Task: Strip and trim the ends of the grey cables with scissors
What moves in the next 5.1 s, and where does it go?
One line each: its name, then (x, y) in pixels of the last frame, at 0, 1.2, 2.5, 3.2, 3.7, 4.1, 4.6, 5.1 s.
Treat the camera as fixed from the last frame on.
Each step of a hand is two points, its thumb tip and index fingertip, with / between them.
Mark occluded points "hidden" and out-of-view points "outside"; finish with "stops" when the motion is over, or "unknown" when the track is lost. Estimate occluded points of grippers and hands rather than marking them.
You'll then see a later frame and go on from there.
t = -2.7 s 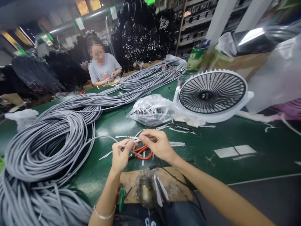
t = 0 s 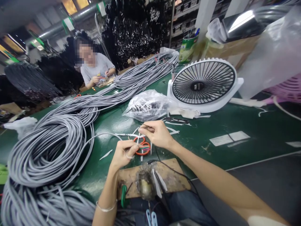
orange-handled scissors: (142, 148) (142, 148) (138, 150) (136, 140) (141, 127) (140, 134) (140, 129) (136, 141)
grey cable: (115, 136) (111, 136) (100, 137) (102, 141) (107, 140) (108, 140) (104, 140) (101, 136)
small dark blade: (147, 127) (142, 136) hidden hidden hidden hidden hidden hidden
left hand: (138, 145)/(141, 149) (135, 141)/(127, 131) (119, 131)/(120, 133) (123, 134)/(123, 140) (132, 137)/(133, 139) (131, 134)/(132, 135) (127, 139)/(124, 136) (122, 139)/(122, 144)
right hand: (139, 131)/(139, 136) (137, 138)/(128, 137) (141, 147)/(138, 148) (137, 135)/(135, 134) (131, 131)/(141, 130) (131, 135)/(140, 135) (132, 133)/(141, 133) (134, 138)/(142, 141)

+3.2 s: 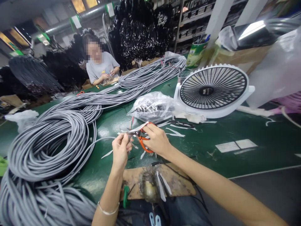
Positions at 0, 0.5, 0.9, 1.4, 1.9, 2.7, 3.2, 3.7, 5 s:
orange-handled scissors: (142, 139) (152, 126) (151, 133) (151, 128) (146, 140) (147, 142) (147, 147) (138, 158) (144, 149)
grey cable: (109, 137) (112, 138) (113, 138) (110, 138) (108, 133) (107, 135) (112, 143) (93, 142) (93, 142)
left hand: (131, 133)/(129, 139) (140, 136)/(139, 138) (138, 133)/(138, 134) (135, 137)/(131, 135) (129, 137)/(129, 143) (132, 137)/(127, 141) (40, 183)/(65, 173) outside (134, 130)/(136, 120)
right hand: (142, 135)/(140, 133) (139, 130)/(148, 129) (138, 134)/(147, 135) (140, 132)/(148, 133) (140, 138)/(148, 141) (145, 140)/(148, 144) (146, 143)/(146, 142) (138, 153)/(138, 151) (155, 137)/(151, 137)

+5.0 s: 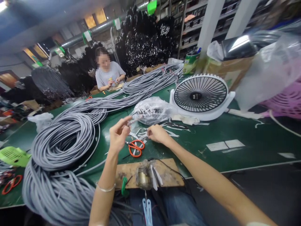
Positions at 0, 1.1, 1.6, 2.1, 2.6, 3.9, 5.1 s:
grey cable: (125, 124) (141, 129) (136, 128) (138, 128) (139, 129) (137, 127) (136, 128)
small dark blade: hidden (153, 121) (150, 127) (148, 131) stops
left hand: (129, 126)/(132, 119) (141, 132)/(144, 131) (136, 129)/(137, 126) (138, 130)/(140, 127) (137, 131)/(140, 129) (135, 129)/(136, 128) (135, 128)/(138, 130)
right hand: (151, 136)/(148, 137) (144, 120)/(145, 125) (146, 122)/(146, 128) (141, 128)/(142, 136) (142, 129)/(140, 135) (141, 128)/(141, 135) (141, 127)/(142, 132)

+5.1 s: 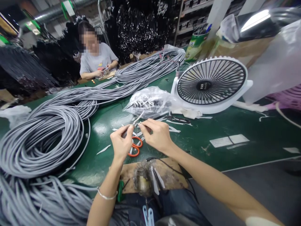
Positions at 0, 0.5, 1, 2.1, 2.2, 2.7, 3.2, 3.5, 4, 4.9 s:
grey cable: (133, 125) (136, 126) (135, 126) (135, 125) (134, 124) (132, 125) (135, 128) (134, 129) (132, 128) (123, 129)
small dark blade: (148, 129) (149, 127) (147, 132) (149, 123) (150, 120) (148, 128) (149, 136) (149, 136) (144, 136) (144, 139)
left hand: (132, 125)/(135, 127) (135, 128)/(138, 129) (133, 126)/(135, 126) (139, 125)/(138, 131) (137, 125)/(137, 131) (133, 127)/(132, 129) (133, 129)/(136, 130) (130, 129)/(134, 131) (129, 130)/(131, 133) (120, 120)/(124, 125)
right hand: (140, 124)/(140, 129) (138, 124)/(140, 133) (137, 128)/(137, 135) (138, 122)/(138, 124) (142, 116)/(142, 120) (139, 124)/(140, 133) (140, 128)/(138, 132) (137, 129)/(136, 133) (134, 132)/(132, 136) (138, 132)/(138, 139)

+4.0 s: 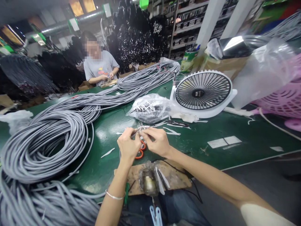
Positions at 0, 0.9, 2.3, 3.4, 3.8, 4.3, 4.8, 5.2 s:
grey cable: (138, 130) (131, 131) (141, 127) (141, 128) (140, 129) (135, 125) (139, 126) (140, 127)
small dark blade: (150, 137) (151, 139) (155, 129) (154, 130) (155, 130) (153, 129) (151, 127) hidden
left hand: (136, 132)/(138, 135) (128, 122)/(131, 128) (141, 127)/(141, 135) (143, 128)/(143, 132) (142, 128)/(143, 134) (136, 123)/(137, 124) (142, 127)/(139, 127) (143, 128)/(140, 128)
right hand: (142, 133)/(140, 137) (145, 132)/(145, 140) (146, 124)/(147, 129) (144, 127)/(145, 133) (145, 127)/(147, 133) (138, 133)/(144, 124) (142, 125)/(143, 130) (159, 111)/(159, 117)

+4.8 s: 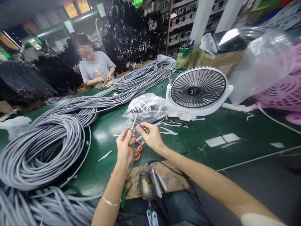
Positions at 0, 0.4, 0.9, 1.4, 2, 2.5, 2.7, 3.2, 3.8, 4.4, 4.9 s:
grey cable: (132, 129) (133, 130) (132, 134) (133, 135) (137, 135) (139, 139) (137, 137) (135, 134) (134, 134) (127, 134) (129, 147)
small dark blade: (144, 129) hidden hidden hidden (151, 131) hidden hidden hidden hidden (145, 146) (162, 114)
left hand: (134, 130)/(132, 129) (135, 131)/(134, 130) (129, 137)/(132, 137) (130, 138)/(134, 137) (135, 137)/(139, 135) (139, 141)/(137, 149) (140, 137)/(129, 141) (138, 136)/(130, 138) (137, 137)/(134, 123) (125, 129)/(127, 134) (129, 144)/(134, 145)
right hand: (135, 127)/(137, 133) (151, 112)/(152, 118) (143, 131)/(143, 134) (144, 132)/(142, 134) (144, 126)/(145, 132) unknown

